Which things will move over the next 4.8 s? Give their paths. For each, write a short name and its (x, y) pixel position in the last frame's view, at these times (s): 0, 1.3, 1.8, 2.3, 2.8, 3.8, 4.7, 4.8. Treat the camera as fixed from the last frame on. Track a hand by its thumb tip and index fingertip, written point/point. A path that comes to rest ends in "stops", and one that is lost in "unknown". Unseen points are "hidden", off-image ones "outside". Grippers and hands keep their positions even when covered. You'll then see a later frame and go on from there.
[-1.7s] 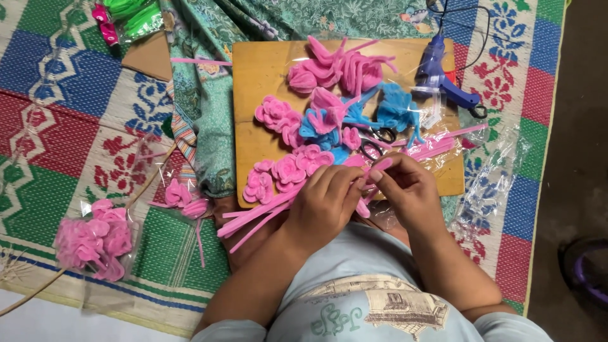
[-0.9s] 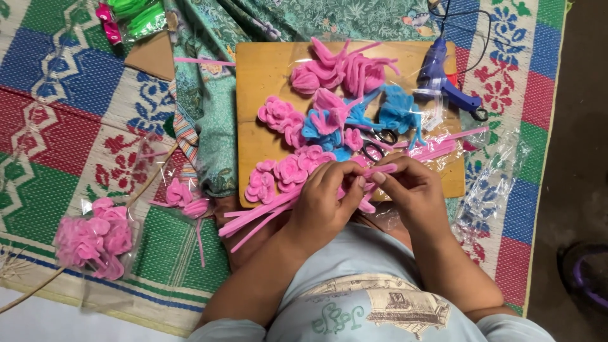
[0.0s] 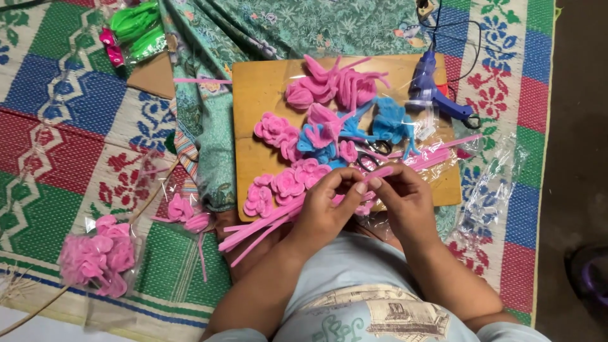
pink pipe cleaner flower piece: (369, 181) (371, 188) (377, 180) (376, 184) (373, 196) (370, 193) stops
left hand: (364, 185)/(368, 180) (364, 183)/(367, 177) (367, 185)/(372, 179) (371, 183)/(369, 178) (361, 187)/(365, 188) (363, 187)/(367, 184) (369, 190)/(374, 193) (366, 188)/(369, 190)
right hand: (369, 181)/(373, 177) (380, 189)/(384, 171) (375, 184)/(379, 186) (376, 185)/(377, 185) (376, 186)/(375, 183) (390, 172)/(387, 176) (393, 181)/(389, 179) (390, 178)/(388, 179)

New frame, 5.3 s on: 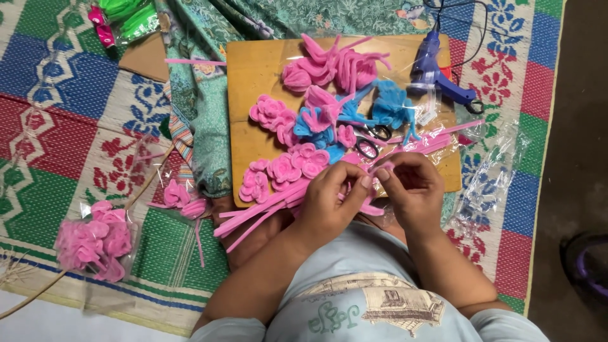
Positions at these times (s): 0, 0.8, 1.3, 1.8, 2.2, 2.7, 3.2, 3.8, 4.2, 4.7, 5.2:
pink pipe cleaner flower piece: (371, 185) (357, 172) (361, 172) (365, 171) (366, 166) (362, 174) (371, 175) (376, 176) (378, 179) (382, 179) (383, 176)
left hand: (369, 180)/(369, 182) (352, 164)/(354, 162) (361, 171)/(360, 168) (368, 175)/(366, 166) (362, 174)/(363, 168) (367, 177)/(367, 162) (363, 172)/(362, 164) (373, 178)/(371, 170) (372, 177)/(373, 171) (372, 178)/(373, 177) (375, 179)/(377, 170)
right hand: (378, 174)/(388, 168) (366, 184)/(365, 166) (376, 165)/(379, 152) (370, 165)/(374, 154) (367, 169)/(371, 157) (371, 173)/(378, 159) (375, 176)/(375, 155) (377, 175)/(384, 168) (382, 182)/(382, 176) (384, 180)/(388, 177) (383, 176)/(388, 173)

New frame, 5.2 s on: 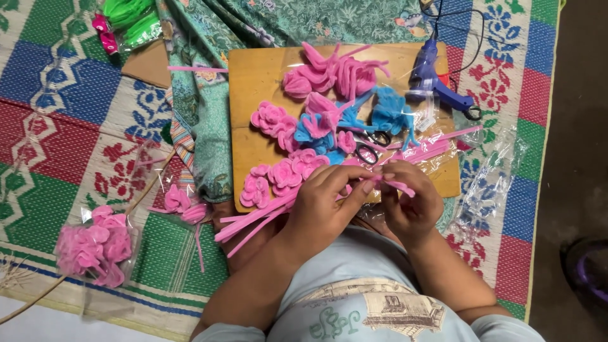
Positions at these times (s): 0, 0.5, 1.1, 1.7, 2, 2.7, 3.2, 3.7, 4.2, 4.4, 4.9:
pink pipe cleaner flower piece: (382, 181) (382, 175) (380, 172) (383, 178) (377, 174) (378, 173) (379, 169) (386, 168) (382, 170) (374, 170) (368, 172)
left hand: (373, 183)/(375, 174) (370, 178)/(369, 174) (371, 176)/(369, 168) (373, 179)/(376, 178) (362, 178)/(363, 173) (368, 181)/(371, 176) (373, 178)/(369, 169) (371, 180)/(365, 184) (369, 178)/(369, 175) (364, 176)/(361, 170) (364, 176)/(359, 171)
right hand: (382, 181)/(386, 177) (376, 176)/(376, 174) (374, 174)/(376, 180) (387, 171)/(381, 180) (393, 184)/(391, 157) (377, 178)/(382, 176) (376, 175)/(379, 174) (387, 174)/(389, 187) (380, 176)/(384, 191) (374, 178)/(372, 182) (379, 181)/(378, 167)

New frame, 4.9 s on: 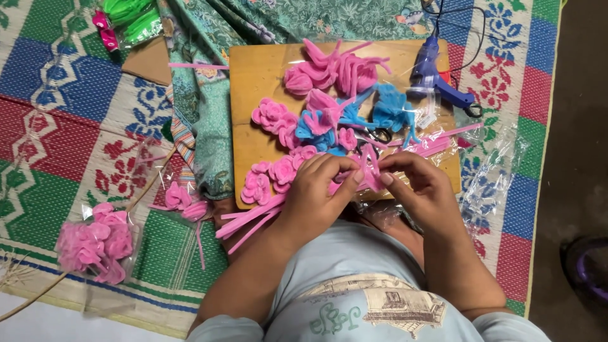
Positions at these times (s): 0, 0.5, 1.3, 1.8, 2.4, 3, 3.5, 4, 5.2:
right hand: (379, 179)/(378, 165) (379, 174)/(377, 165) (375, 174)/(375, 167) (375, 184)/(383, 170) (375, 176)/(376, 163) (378, 167)/(384, 155) (371, 172)/(375, 160) (372, 172)/(378, 162) (371, 179)/(371, 173)

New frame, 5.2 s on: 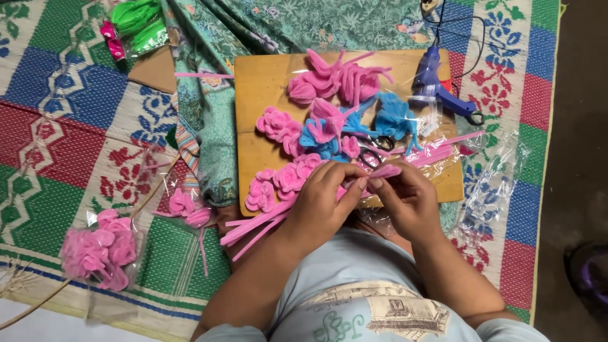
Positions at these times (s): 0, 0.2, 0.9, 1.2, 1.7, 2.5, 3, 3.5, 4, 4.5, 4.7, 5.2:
left hand: (366, 180)/(365, 174) (364, 182)/(361, 176) (364, 189)/(365, 188) (366, 193)/(365, 191) (364, 192)/(362, 186) (367, 189)/(363, 185) (366, 185)/(365, 178) (369, 182)/(369, 179) (367, 188)/(362, 184) (369, 183)/(363, 176) (367, 181)/(361, 176) (367, 181)/(357, 175)
right hand: (371, 184)/(371, 179) (369, 183)/(371, 176) (373, 189)/(376, 179) (373, 187)/(374, 185) (377, 192)/(376, 183) (378, 187)/(378, 187) (377, 184)/(372, 192) (374, 187)/(371, 194) (378, 180)/(374, 187) (380, 188)/(373, 183) stops

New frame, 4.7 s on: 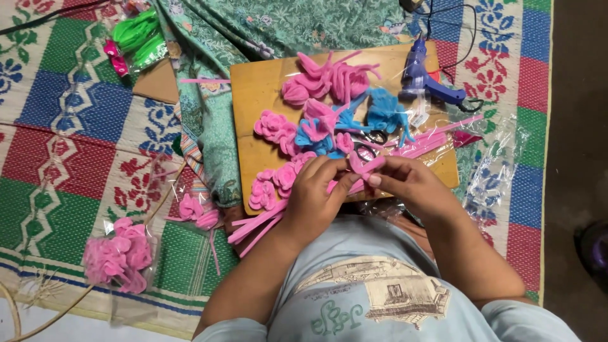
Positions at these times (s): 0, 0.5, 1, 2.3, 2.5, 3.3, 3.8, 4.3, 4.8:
pink pipe cleaner flower piece: (364, 170) (358, 166) (349, 163) (356, 168) (355, 168) (350, 161) (351, 165) stops
right hand: (366, 182)/(363, 178) (364, 184)/(367, 177) (352, 178)/(356, 172) (369, 162)/(364, 161) (365, 162)/(365, 163) (359, 178)/(359, 171) (374, 170)/(370, 164) (365, 166)/(364, 168) (364, 172)/(360, 169)

